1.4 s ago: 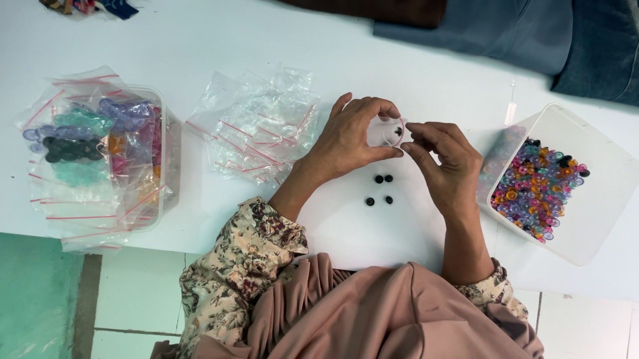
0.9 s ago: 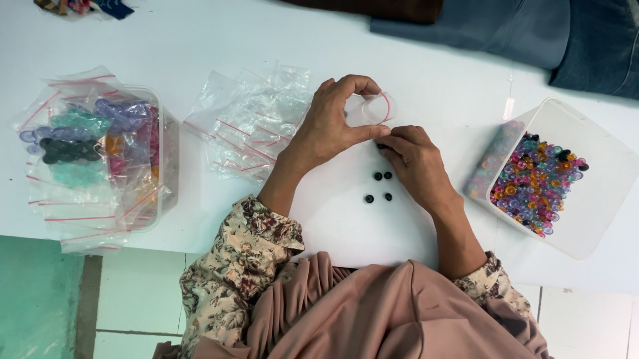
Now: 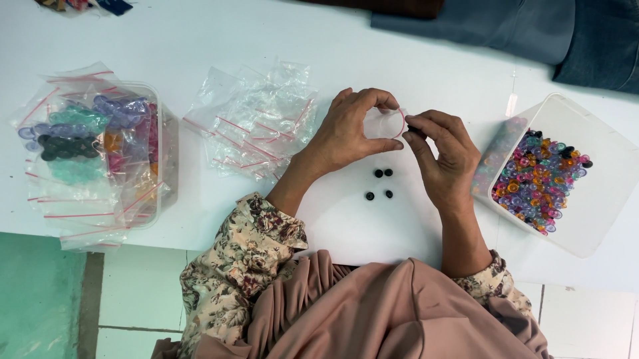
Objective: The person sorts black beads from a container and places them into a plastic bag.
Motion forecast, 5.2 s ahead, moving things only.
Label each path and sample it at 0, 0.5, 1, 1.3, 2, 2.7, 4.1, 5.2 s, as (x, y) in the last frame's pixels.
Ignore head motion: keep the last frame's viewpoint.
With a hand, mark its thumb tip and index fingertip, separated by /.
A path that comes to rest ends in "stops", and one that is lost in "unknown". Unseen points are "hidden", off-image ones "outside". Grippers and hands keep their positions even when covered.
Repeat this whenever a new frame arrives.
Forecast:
small clear zip bag with red seal: (384, 124) (369, 105) (378, 116) (384, 125) (376, 115) (381, 118) (386, 117) (419, 117)
black bead: (378, 174) (378, 174) (397, 150) (412, 135) hidden hidden hidden hidden
black bead: (388, 173) (388, 173) (405, 151) (420, 136) hidden hidden hidden hidden
black bead: (369, 195) (369, 195) (369, 195) (369, 195) (369, 195) (387, 166) hidden hidden
black bead: (388, 193) (388, 193) (388, 193) (388, 193) (388, 193) (394, 165) hidden hidden
left hand: (403, 148)/(397, 104) (388, 129)/(376, 89) (393, 137)/(387, 94) (400, 149)/(396, 107) (390, 137)/(384, 95) (394, 142)/(389, 98) (388, 99)/(409, 92) (414, 141)/(407, 136)
right hand: (407, 132)/(412, 117) (389, 177)/(382, 163) (396, 159)/(395, 142) (407, 141)/(413, 127) (396, 171)/(397, 157) (384, 175)/(384, 159) (405, 138)/(413, 114) (430, 119)/(431, 116)

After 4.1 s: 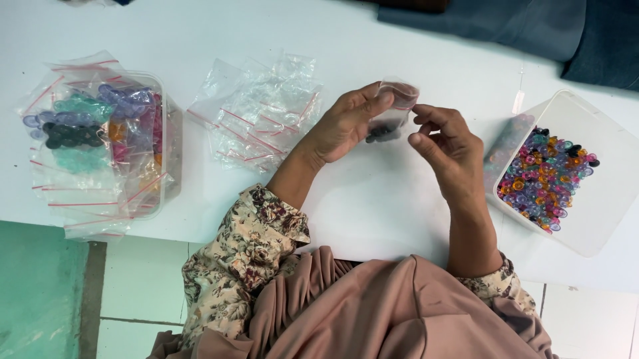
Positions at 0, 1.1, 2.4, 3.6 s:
small clear zip bag with red seal: (390, 112) (424, 113) (418, 119) (408, 127)
left hand: (393, 93)/(413, 87) (418, 137)/(411, 132) (409, 124)/(405, 120) (409, 133)/(404, 119)
right hand: (409, 134)/(417, 110) (434, 115)/(436, 111) (428, 120)/(433, 118) (390, 137)/(392, 140)

